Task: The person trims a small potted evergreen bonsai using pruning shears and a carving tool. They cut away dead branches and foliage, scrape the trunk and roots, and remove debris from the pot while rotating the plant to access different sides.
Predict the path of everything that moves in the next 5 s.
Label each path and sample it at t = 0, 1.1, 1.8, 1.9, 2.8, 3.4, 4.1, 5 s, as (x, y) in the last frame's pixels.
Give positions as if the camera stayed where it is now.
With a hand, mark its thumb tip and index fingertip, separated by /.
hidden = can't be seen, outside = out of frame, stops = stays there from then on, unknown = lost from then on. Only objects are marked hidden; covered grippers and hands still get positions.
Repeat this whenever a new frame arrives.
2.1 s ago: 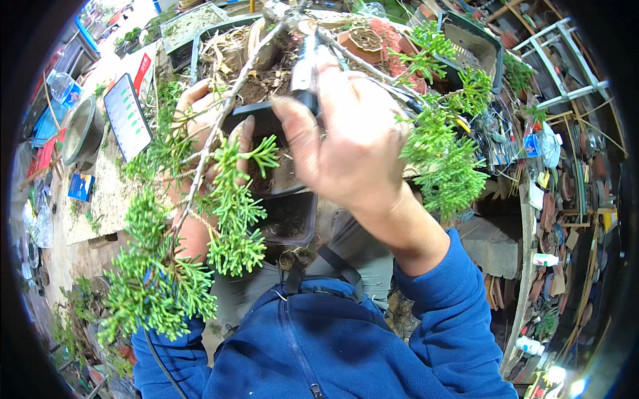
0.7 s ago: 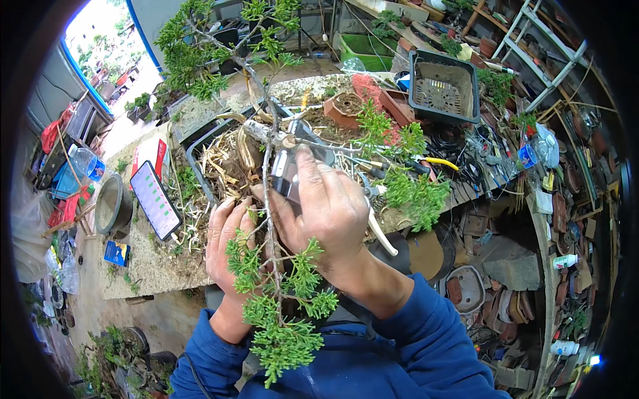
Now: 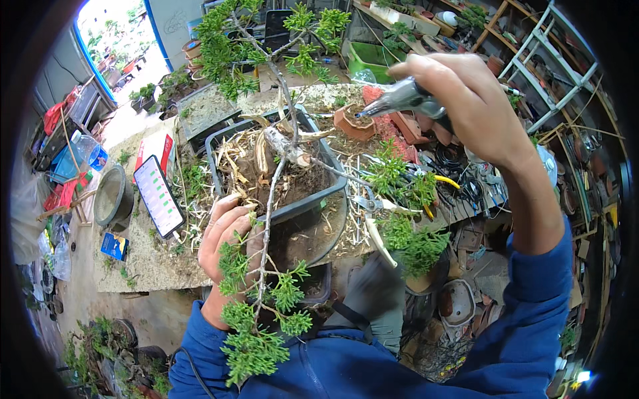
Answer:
juniper bonsai in dark square pot: (278, 168) (279, 170) (291, 170) (287, 167) (277, 169) (286, 174) (304, 192) (300, 187)
silver and black butane torch: (407, 98) (337, 106) (345, 126) (331, 127) (324, 142) (376, 188) (333, 238) (296, 250)
left hand: (260, 223)/(250, 213) (260, 223)/(250, 213) (237, 155)/(228, 149) (236, 151)/(229, 149) (247, 166)/(233, 162) (207, 169)/(213, 154) (247, 177)/(234, 151) (240, 179)/(240, 151)
right hand: (423, 75)/(407, 76) (339, 80)/(365, 92) (340, 151)/(349, 117) (326, 147)/(330, 110) (324, 154)/(312, 125) (377, 206)/(370, 171) (329, 266)/(326, 224) (305, 269)/(297, 230)

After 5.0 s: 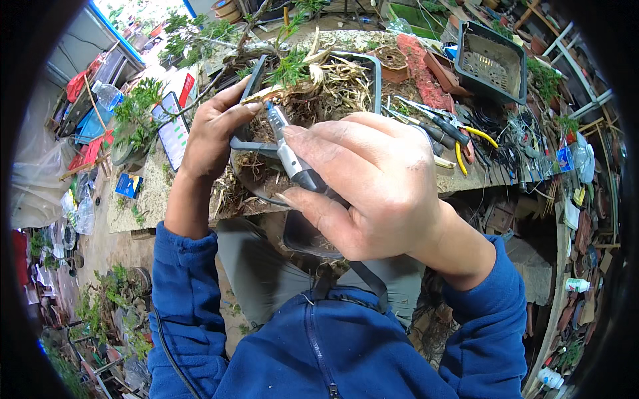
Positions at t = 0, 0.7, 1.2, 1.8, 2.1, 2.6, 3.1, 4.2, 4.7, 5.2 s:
juniper bonsai in dark square pot: (312, 102) (298, 95) (296, 112) (294, 98) (314, 96) (329, 101) (310, 95) (299, 114) (294, 128) (291, 128)
silver and black butane torch: (297, 165) (286, 152) (340, 111) (432, 168) (447, 189) (448, 170) (442, 188) (430, 207) (393, 146) (378, 119)
left hand: (255, 105)/(259, 81) (205, 72)/(223, 50) (210, 85)/(238, 77) (235, 106)/(227, 109) (265, 92)/(245, 82) (267, 79)/(268, 77) (216, 101)/(215, 82) (185, 97)/(186, 82) (228, 122)/(224, 100) (230, 123)/(227, 100)
right hand: (307, 193)/(298, 138) (300, 172)/(296, 117) (339, 134)/(342, 91) (456, 149)/(419, 138) (484, 173)/(438, 162) (487, 153)/(452, 137) (478, 172)/(437, 158) (472, 187)/(423, 168) (426, 121)/(392, 93) (396, 84)/(360, 78)

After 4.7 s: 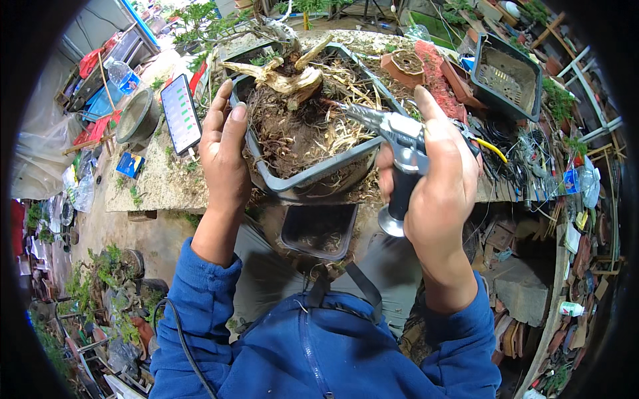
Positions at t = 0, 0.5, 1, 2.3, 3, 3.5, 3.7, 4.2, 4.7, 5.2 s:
juniper bonsai in dark square pot: (305, 118) (302, 118) (300, 116) (294, 113) (301, 107) (316, 96) (316, 86) (288, 83) (278, 91) (279, 92)
silver and black butane torch: (404, 148) (392, 118) (378, 132) (341, 103) (354, 73) (418, 101) (443, 130) (345, 136) (317, 100) (298, 113)
left hand: (237, 108)/(235, 86) (238, 109)/(238, 87) (280, 142)/(250, 119) (265, 128)/(251, 120) (282, 136)/(264, 127) (315, 163)/(288, 135) (356, 201)/(331, 143) (285, 125)/(255, 95) (287, 124)/(265, 105) (286, 125)/(267, 105)
right hand: (442, 124)/(407, 94) (414, 84)/(377, 75) (408, 108)/(392, 78) (365, 85)/(351, 56) (354, 54)/(345, 53) (438, 58)/(403, 49) (475, 114)/(437, 95) (333, 163)/(345, 125) (306, 128)/(317, 74) (299, 143)/(306, 86)

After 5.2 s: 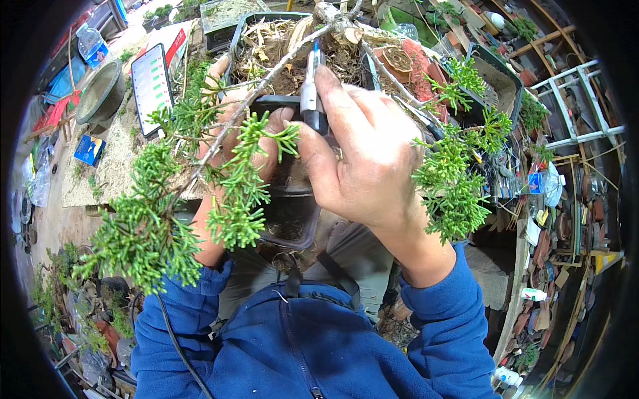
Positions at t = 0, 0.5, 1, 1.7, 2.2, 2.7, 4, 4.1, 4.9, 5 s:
juniper bonsai in dark square pot: (295, 72) (298, 73) (298, 73) (289, 62) (286, 65) (281, 60) (275, 79) stops
silver and black butane torch: (313, 98) (330, 102) (349, 92) (317, 74) (357, 76) (312, 96) (362, 76) (363, 74) (367, 72) (361, 63)
left hand: (284, 109)/(266, 85) (286, 122)/(265, 92) (279, 125)/(262, 95) (278, 137)/(257, 99) (296, 158)/(286, 106) (285, 165)/(286, 116) (243, 126)/(222, 106) (243, 126)/(222, 107) (251, 140)/(232, 119) (251, 140)/(232, 119)
right hand: (307, 131)/(328, 71) (321, 120)/(346, 73) (331, 117)/(366, 73) (299, 98)/(345, 54) (330, 103)/(369, 58) (318, 129)/(317, 76) (391, 45)/(372, 22) (388, 41)/(369, 19) (390, 36)/(380, 13) (387, 34)/(377, 8)

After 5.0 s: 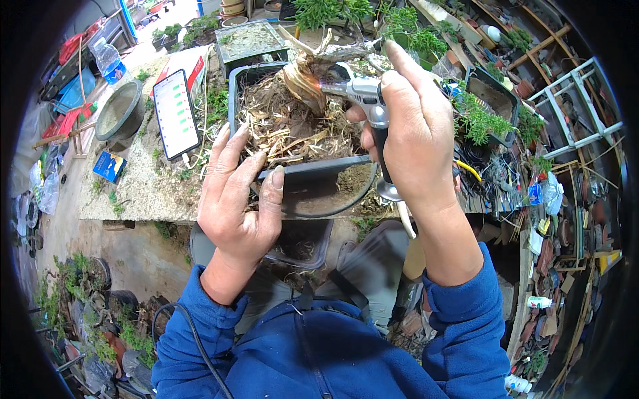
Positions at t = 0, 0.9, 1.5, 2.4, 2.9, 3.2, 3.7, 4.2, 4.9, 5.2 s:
silver and black butane torch: (372, 103) (384, 105) (361, 113) (342, 138) (409, 132) (423, 186) (414, 182) (413, 187) (417, 172) (410, 166)
left hand: (277, 170)/(260, 151) (312, 206)/(305, 181) (318, 211)/(317, 184) (368, 231)/(366, 197) (347, 226)/(356, 207) (267, 178)/(262, 171) (279, 69)/(278, 59) (280, 66)/(277, 70) (266, 60)/(267, 67) (281, 70)/(278, 72)
right hand: (395, 78)/(384, 49) (407, 84)/(405, 48) (385, 98)/(375, 61) (364, 141)/(376, 86) (437, 114)/(422, 83) (437, 191)/(429, 165) (423, 187)/(418, 171) (421, 191)/(415, 175) (420, 182)/(426, 163) (400, 172)/(418, 149)

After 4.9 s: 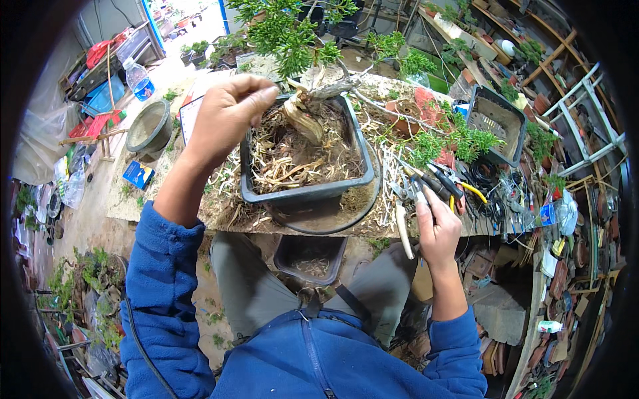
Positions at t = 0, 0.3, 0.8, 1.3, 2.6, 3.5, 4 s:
juniper bonsai in dark square pot: (305, 145) (305, 144) (303, 146) (303, 146) (309, 153) (292, 154) (324, 154)
silver and black butane torch: (419, 195) (413, 188) (406, 195) (406, 195) (407, 212) (308, 179) (349, 178)
left hand: (273, 93)/(275, 99) (288, 101)/(286, 103) (276, 101)/(275, 107) (268, 92)/(273, 93) (318, 206)/(316, 180) (274, 57)/(284, 40) (267, 162)/(259, 151)
right hand: (421, 204)/(428, 185) (404, 194)/(422, 171) (394, 204)/(412, 180) (397, 203)/(414, 181) (390, 238)/(411, 207) (303, 200)/(318, 160) (353, 184)/(349, 165)

